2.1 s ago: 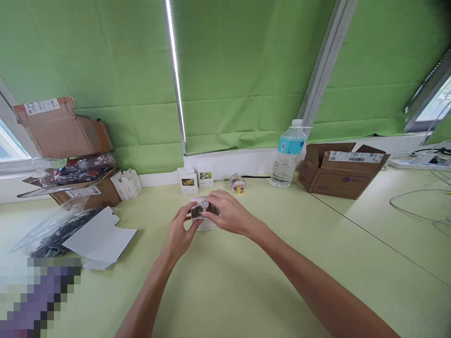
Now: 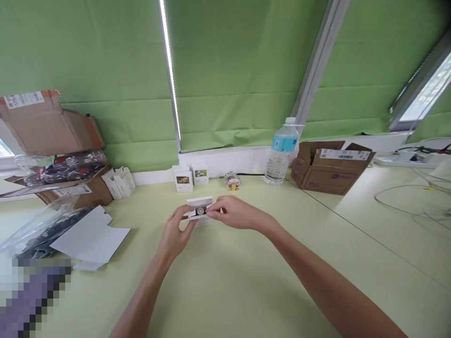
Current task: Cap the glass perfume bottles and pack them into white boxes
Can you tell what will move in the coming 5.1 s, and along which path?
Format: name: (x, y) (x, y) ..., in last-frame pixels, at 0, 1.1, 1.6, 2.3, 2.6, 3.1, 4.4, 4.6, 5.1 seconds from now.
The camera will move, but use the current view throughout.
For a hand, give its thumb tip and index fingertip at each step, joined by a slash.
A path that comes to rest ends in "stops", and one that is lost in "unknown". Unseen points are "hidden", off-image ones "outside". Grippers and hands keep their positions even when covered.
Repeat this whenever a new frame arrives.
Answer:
white perfume box with green flower picture: (201, 215) (199, 215) (200, 215) (199, 212) (201, 208) (204, 205) (200, 178) stops
left hand: (196, 219)/(196, 211) (188, 212)/(191, 204) (192, 216)/(195, 206) (193, 220)/(189, 205) (197, 228)/(200, 221) (191, 221)/(194, 218) (189, 217)/(192, 216) (188, 216)/(191, 214) (169, 206)/(170, 200)
right hand: (210, 214)/(217, 223) (208, 213)/(204, 213) (209, 209)/(203, 206) (210, 214)/(215, 220) (200, 225)/(204, 221) (208, 212)/(210, 202) (184, 197)/(184, 187) (186, 196)/(186, 190) (199, 221)/(199, 224)

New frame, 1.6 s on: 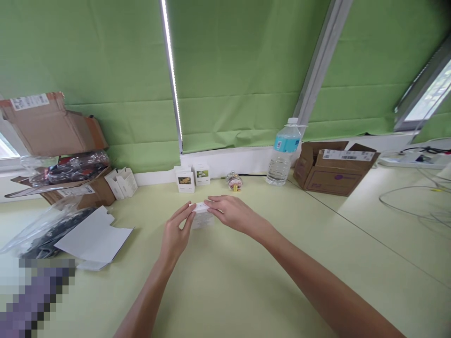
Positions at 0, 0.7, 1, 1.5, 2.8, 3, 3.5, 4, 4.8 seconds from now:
white perfume box with green flower picture: (202, 216) (201, 213) (203, 208) (206, 206) (202, 178) stops
white perfume box with printed text: (126, 182) (126, 182) (126, 182) (126, 182) (126, 182) (126, 182) (126, 182) (126, 182) (150, 200)
left hand: (194, 216)/(197, 206) (195, 221)/(191, 205) (199, 228)/(202, 222) (193, 222)/(196, 218) (191, 218)/(194, 216) (190, 217)/(193, 214) (171, 206)/(172, 200) (128, 186)/(124, 177) unknown
right hand: (211, 210)/(205, 207) (212, 215)/(217, 220) (202, 226)/(206, 221) (209, 212)/(212, 203) (186, 197)/(186, 188) (188, 197)/(188, 191) (201, 222)/(201, 224) stops

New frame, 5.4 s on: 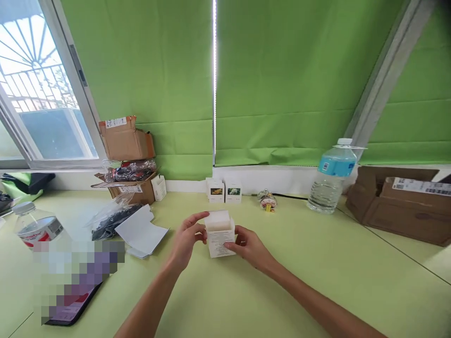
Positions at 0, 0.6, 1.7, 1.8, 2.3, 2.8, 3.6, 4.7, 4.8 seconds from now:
white perfume box with printed text: (221, 238) (233, 230) (233, 230) (233, 230) (233, 230) (233, 230) (233, 230) (231, 236) (237, 245)
white folding cardboard insert: (141, 230) (141, 230) (157, 213) (170, 224) (217, 258) (234, 259) (235, 273) (261, 229) (254, 221)
left hand: (204, 227)/(208, 216) (163, 214)/(164, 208) (140, 212)/(135, 207) (152, 216)/(147, 208) (196, 249)/(194, 229) (214, 256)/(207, 231) (236, 282)/(225, 252) (232, 240)/(229, 224) (233, 241)/(227, 223)
right hand: (229, 244)/(226, 232) (257, 259)/(252, 239) (253, 271)/(245, 271) (245, 278)/(235, 273) (240, 260)/(230, 258) (255, 247)/(248, 263) (245, 271)/(241, 271) (275, 228)/(270, 232) (268, 218)/(263, 221)

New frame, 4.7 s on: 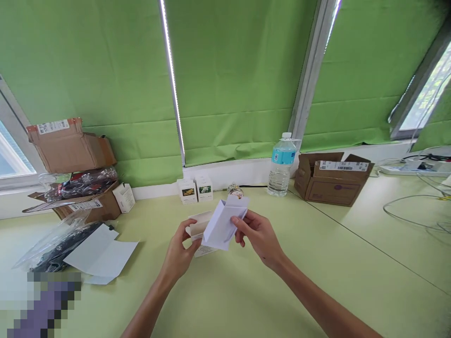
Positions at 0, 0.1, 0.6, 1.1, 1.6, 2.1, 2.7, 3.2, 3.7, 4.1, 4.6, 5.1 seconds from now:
white perfume box with printed text: (199, 235) (205, 242) (204, 240) (206, 239) (205, 239) (205, 237) (206, 234) (196, 224) stops
white folding cardboard insert: (224, 223) (217, 217) (208, 211) (207, 213) (203, 220) (203, 226) (205, 224) (195, 215) stops
round glass perfume bottle with pink label: (236, 192) (236, 192) (236, 192) (236, 192) (236, 192) (236, 192) (236, 192) (236, 192) (236, 194) (236, 195) (236, 220) (235, 232)
gold perfume cap: (236, 200) (236, 200) (236, 200) (236, 200) (236, 200) (236, 200) (236, 200) (236, 200) (237, 200) (237, 202) (236, 227) (238, 243)
left hand: (201, 239)/(197, 223) (201, 239)/(196, 223) (201, 239)/(193, 222) (200, 240)/(194, 229) (199, 239)/(192, 227) (199, 240)/(189, 221) (203, 245)/(201, 234) (194, 237)/(192, 227) (194, 236)/(186, 221) (186, 229)/(176, 217) (209, 252)/(212, 243) (223, 245)/(217, 231)
right hand: (234, 220)/(231, 224) (227, 212)/(225, 216) (215, 209)/(212, 208) (214, 213)/(211, 213) (213, 203)/(208, 197) (210, 216)/(207, 217) (212, 215)/(209, 217) (245, 199)/(243, 195) (238, 194)/(239, 191) (239, 197)/(241, 194) (242, 222)/(242, 216) (248, 242)/(246, 236)

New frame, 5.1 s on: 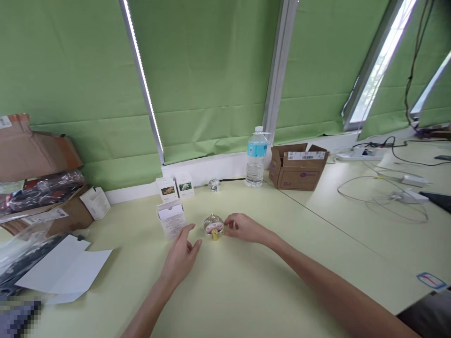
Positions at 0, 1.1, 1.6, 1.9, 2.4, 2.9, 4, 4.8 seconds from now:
round glass perfume bottle with pink label: (214, 225) (204, 226) (198, 227) (200, 227) (201, 226) (203, 226) (195, 227) (193, 228)
gold perfume cap: (215, 235) (215, 235) (215, 235) (215, 235) (215, 235) (215, 235) (206, 219) (206, 217)
left hand: (200, 240)/(195, 227) (206, 231)/(207, 227) (206, 231)/(208, 227) (206, 232)/(207, 228) (206, 233)/(207, 227) (207, 232)/(207, 227) (204, 231)/(205, 227) (203, 232)/(205, 226)
right hand: (225, 233)/(224, 228) (210, 216)/(208, 220) (207, 218)/(210, 225) (208, 217)/(213, 228) (209, 217)/(212, 227) (212, 213)/(210, 212) (209, 225)/(208, 222) (206, 217)/(206, 219)

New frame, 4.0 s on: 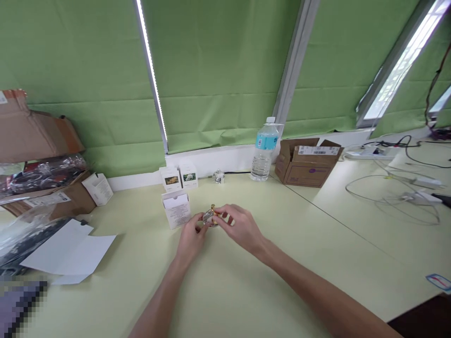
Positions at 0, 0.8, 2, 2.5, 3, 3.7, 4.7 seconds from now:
white perfume box with printed text: (178, 209) (178, 209) (175, 217) (185, 221) stops
white folding cardboard insert: (176, 201) (176, 201) (174, 207) (183, 212) (183, 215) stops
round glass perfume bottle with pink label: (209, 219) (211, 219) (209, 222) (184, 200) (183, 206) (182, 209) (183, 211)
gold perfume cap: (214, 211) (213, 209) (210, 212) (195, 190) (184, 199) (187, 200) (186, 204)
left hand: (210, 223)/(211, 219) (209, 224)/(210, 218) (166, 219)/(168, 208) (174, 222)/(180, 215) (176, 221)/(173, 205) stops
right hand: (216, 217)/(215, 214) (213, 208)/(212, 211) (208, 225)/(213, 219) (190, 204)/(190, 196) (186, 211)/(186, 206) (182, 205)/(189, 210) (183, 207)/(181, 204)

